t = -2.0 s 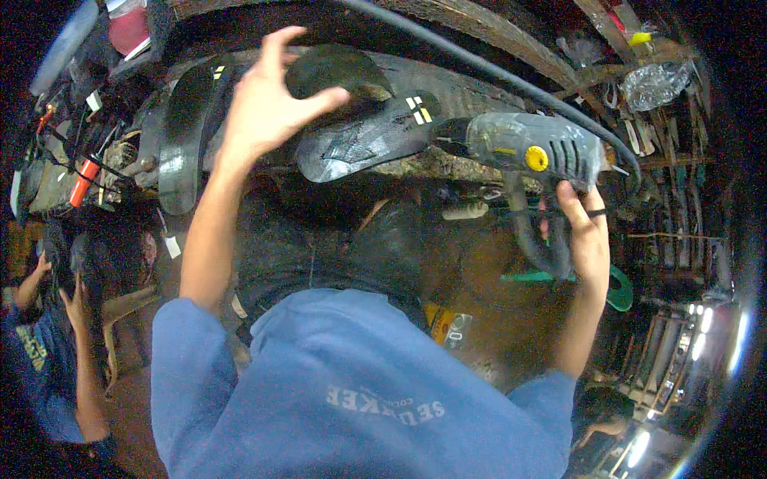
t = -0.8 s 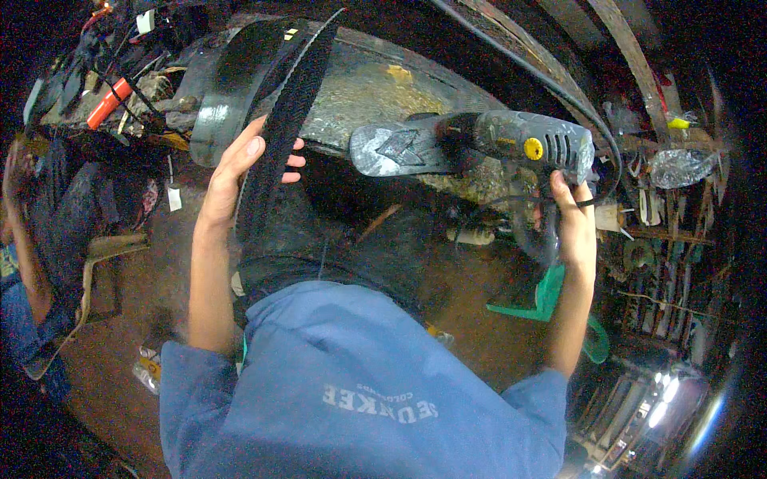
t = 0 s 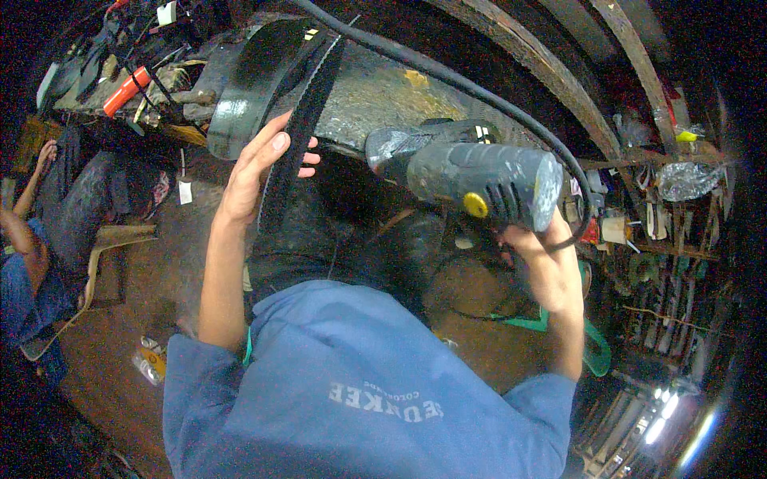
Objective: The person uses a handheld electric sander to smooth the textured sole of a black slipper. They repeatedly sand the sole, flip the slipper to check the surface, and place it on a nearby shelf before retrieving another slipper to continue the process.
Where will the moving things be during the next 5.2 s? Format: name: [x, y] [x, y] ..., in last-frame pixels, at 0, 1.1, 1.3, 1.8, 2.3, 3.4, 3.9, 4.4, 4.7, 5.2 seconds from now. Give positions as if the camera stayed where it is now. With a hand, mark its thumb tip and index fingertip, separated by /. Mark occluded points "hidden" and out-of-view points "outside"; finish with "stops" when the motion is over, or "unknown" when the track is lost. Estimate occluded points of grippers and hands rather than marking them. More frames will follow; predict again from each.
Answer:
gray electric heat gun with yellow dial: [479, 183] [539, 172] [526, 176] [540, 188] [595, 242] [532, 195] [529, 224] [531, 225] [528, 208] [538, 219]
glossy black rubber sole: [298, 126] [323, 127] [327, 128] [377, 101] [435, 151] [312, 78] stops
left hand: [282, 133]/[299, 115] [307, 141]/[317, 118] [311, 142]/[320, 117] [373, 145]/[368, 95] [422, 184]/[452, 141] outside unknown
right hand: [511, 224]/[511, 194] [560, 205]/[556, 197] [547, 212]/[545, 197] [560, 229]/[557, 216] [604, 279]/[606, 269] [533, 233]/[527, 231] [520, 256]/[520, 252] [522, 260]/[520, 258] [518, 244]/[524, 239] [527, 253]/[531, 250]

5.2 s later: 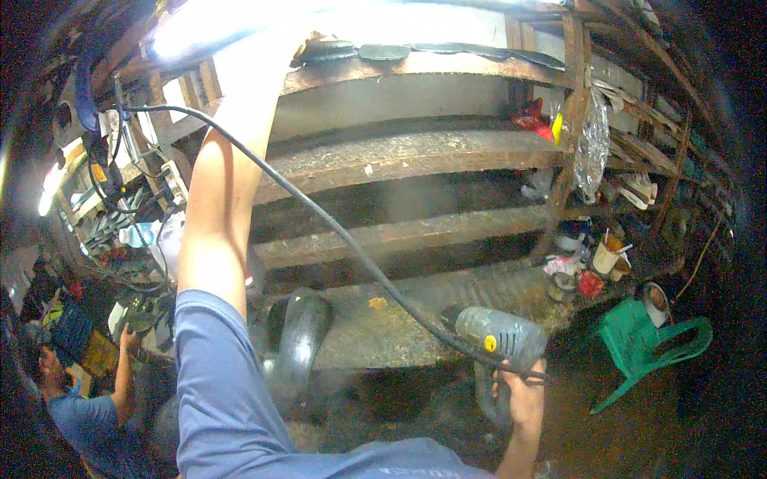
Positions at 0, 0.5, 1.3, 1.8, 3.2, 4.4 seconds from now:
gray electric heat gun with yellow dial: [496, 335] [497, 339] [502, 318] [540, 262] [490, 276] [439, 296]
glossy black rubber sole: [321, 49] [272, 60] [251, 66] [311, 292] [395, 337] [388, 342]
glossy black rubber sole: hidden [282, 68] [260, 71] [344, 301] [413, 357] hidden
left hand: [274, 46]/[279, 29] [251, 49]/[256, 29] [234, 84]/[235, 57] [303, 322]/[280, 262] [365, 371]/[346, 346] [346, 369]/[355, 356]
right hand: [503, 364]/[510, 358] [501, 368]/[514, 354] [510, 345]/[514, 336] [566, 264]/[562, 285] [505, 278]/[513, 285] [460, 294]/[468, 300]

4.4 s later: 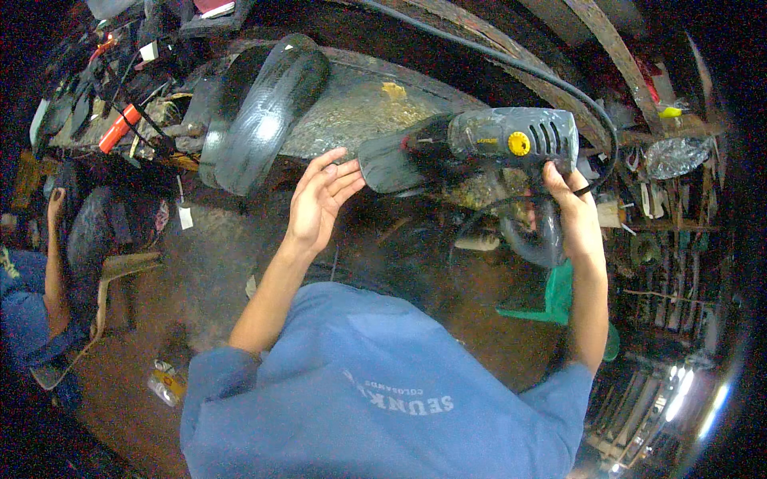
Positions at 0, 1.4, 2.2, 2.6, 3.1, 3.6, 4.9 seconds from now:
gray electric heat gun with yellow dial: [512, 139] [535, 176] [541, 149] [574, 170] [561, 167] [559, 143] [515, 160]
glossy black rubber sole: [410, 156] [410, 156] [436, 145] [442, 141] [382, 121] [382, 125] [372, 125]
left hand: [329, 167]/[343, 150] [321, 158]/[340, 148] [435, 180]/[432, 98] [431, 160]/[406, 74] [397, 121]/[350, 97] [397, 124]/[354, 106] [395, 111]/[357, 96]
right hand: [546, 159]/[538, 166] [556, 211]/[553, 199] [566, 173]/[559, 175] [591, 200]/[584, 198] [579, 202]/[576, 190] [575, 166]/[571, 167] [540, 193]/[534, 184]

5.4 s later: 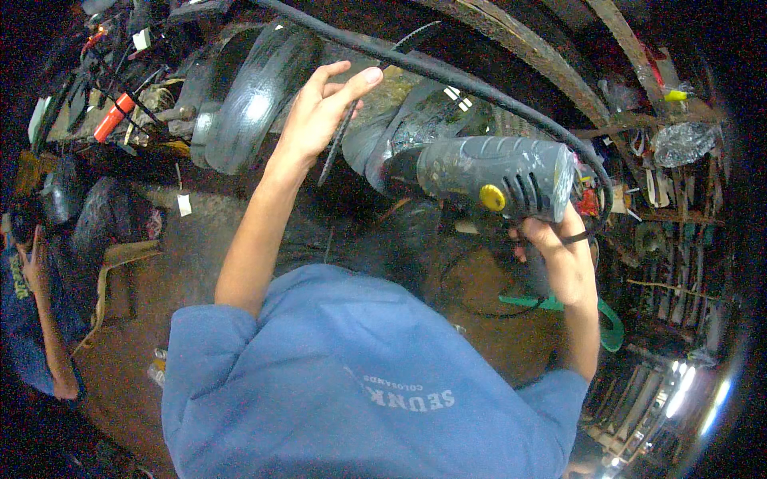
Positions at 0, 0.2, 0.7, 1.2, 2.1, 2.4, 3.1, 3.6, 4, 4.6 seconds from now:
gray electric heat gun with yellow dial: [491, 177] [491, 194] [521, 160] [531, 137] [538, 128] [575, 157] [547, 149] [556, 133] [532, 104] [480, 107]
glossy black rubber sole: [360, 90] [360, 91] [368, 94] [369, 94] [394, 90] [435, 121] [325, 67] [286, 91] stops
left hand: [374, 77]/[347, 68] [374, 77]/[347, 68] [383, 83]/[353, 73] [383, 87]/[352, 74] [416, 104]/[363, 71] [440, 164]/[415, 91] [329, 113]/[312, 55] [340, 142]/[329, 80] [350, 174]/[343, 130] [354, 169]/[314, 123]
right hand: [523, 222]/[518, 197] [526, 239]/[521, 208] [546, 199]/[542, 181] [553, 169]/[550, 158] [555, 167]/[555, 154] [590, 191]/[590, 182] [567, 176]/[563, 173] [572, 153]/[567, 158] [553, 124]/[552, 130] [512, 129]/[506, 123]

